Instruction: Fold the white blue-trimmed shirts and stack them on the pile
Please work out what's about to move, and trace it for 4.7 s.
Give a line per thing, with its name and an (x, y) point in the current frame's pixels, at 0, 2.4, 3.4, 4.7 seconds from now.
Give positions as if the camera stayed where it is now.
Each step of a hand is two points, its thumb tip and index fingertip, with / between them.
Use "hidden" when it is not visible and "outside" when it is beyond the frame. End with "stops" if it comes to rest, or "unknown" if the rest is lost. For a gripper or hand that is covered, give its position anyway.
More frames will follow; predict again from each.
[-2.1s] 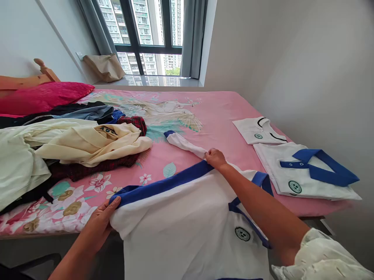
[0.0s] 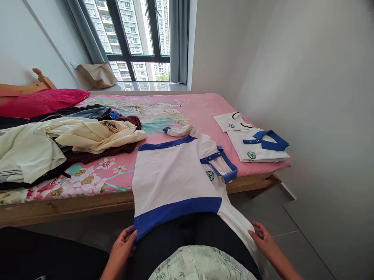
left hand: (139, 227)/(137, 226) (133, 231)/(130, 224) (137, 246)/(139, 238) (137, 245)/(139, 241)
right hand: (250, 229)/(248, 224) (238, 181)/(241, 175) (232, 218)/(227, 214) (231, 223)/(227, 218)

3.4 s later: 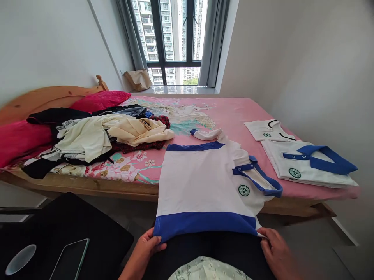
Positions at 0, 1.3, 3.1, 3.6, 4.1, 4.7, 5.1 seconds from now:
white long-sleeved polo shirt with blue trim: (205, 183) (205, 184) (205, 199) (206, 199) (202, 188) (198, 178) (198, 177)
left hand: (163, 237)/(164, 229) (162, 236)/(163, 232) (160, 261)/(161, 263) unknown

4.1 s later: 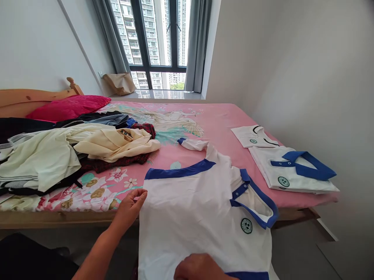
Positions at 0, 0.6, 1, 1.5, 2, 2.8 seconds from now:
white long-sleeved polo shirt with blue trim: (193, 214) (188, 199) (188, 197) (189, 197) (188, 193) (189, 204)
left hand: (147, 194)/(147, 194) (153, 168)/(154, 168) (156, 169)/(155, 168) (152, 165)/(150, 165) (161, 168)/(164, 164) (159, 175)/(154, 166)

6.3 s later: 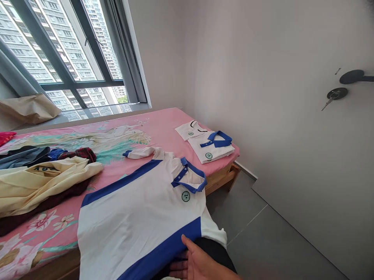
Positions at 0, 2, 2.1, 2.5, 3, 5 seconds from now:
white long-sleeved polo shirt with blue trim: (146, 214) (134, 168) (135, 169) (135, 169) (137, 174) (150, 180)
right hand: (183, 233)/(173, 255) (161, 119)/(165, 118) (173, 143)/(176, 142) (184, 194)/(186, 198) (194, 173)/(196, 176) unknown

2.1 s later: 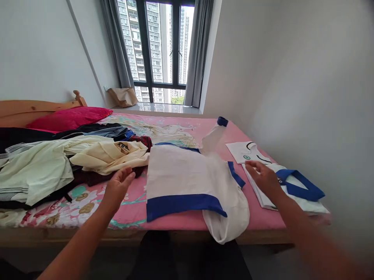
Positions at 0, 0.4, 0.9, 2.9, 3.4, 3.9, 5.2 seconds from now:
white long-sleeved polo shirt with blue trim: (190, 177) (190, 177) (195, 183) (195, 189) (196, 181) (202, 181) (199, 188)
left hand: (136, 173)/(132, 170) (143, 210)/(144, 201) (142, 231)/(147, 225) (156, 175)/(153, 181) (158, 178)/(156, 176) (170, 190)/(167, 180) (147, 224)/(143, 216)
right hand: (247, 167)/(247, 165) (237, 233)/(236, 238) (264, 217)/(261, 219) unknown

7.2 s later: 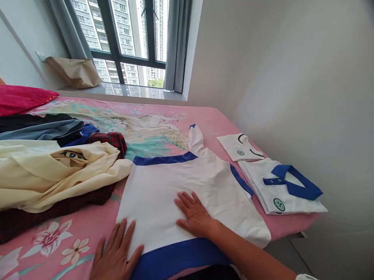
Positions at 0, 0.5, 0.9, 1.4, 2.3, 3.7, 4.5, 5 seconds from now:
white long-sleeved polo shirt with blue trim: (184, 194) (189, 199) (192, 191) (184, 203) (179, 199) (182, 185) stops
right hand: (178, 218)/(176, 199) (240, 181)/(242, 175) (246, 182)/(246, 182) (165, 243)/(161, 226) (201, 185)/(199, 185) (200, 187)/(200, 186) stops

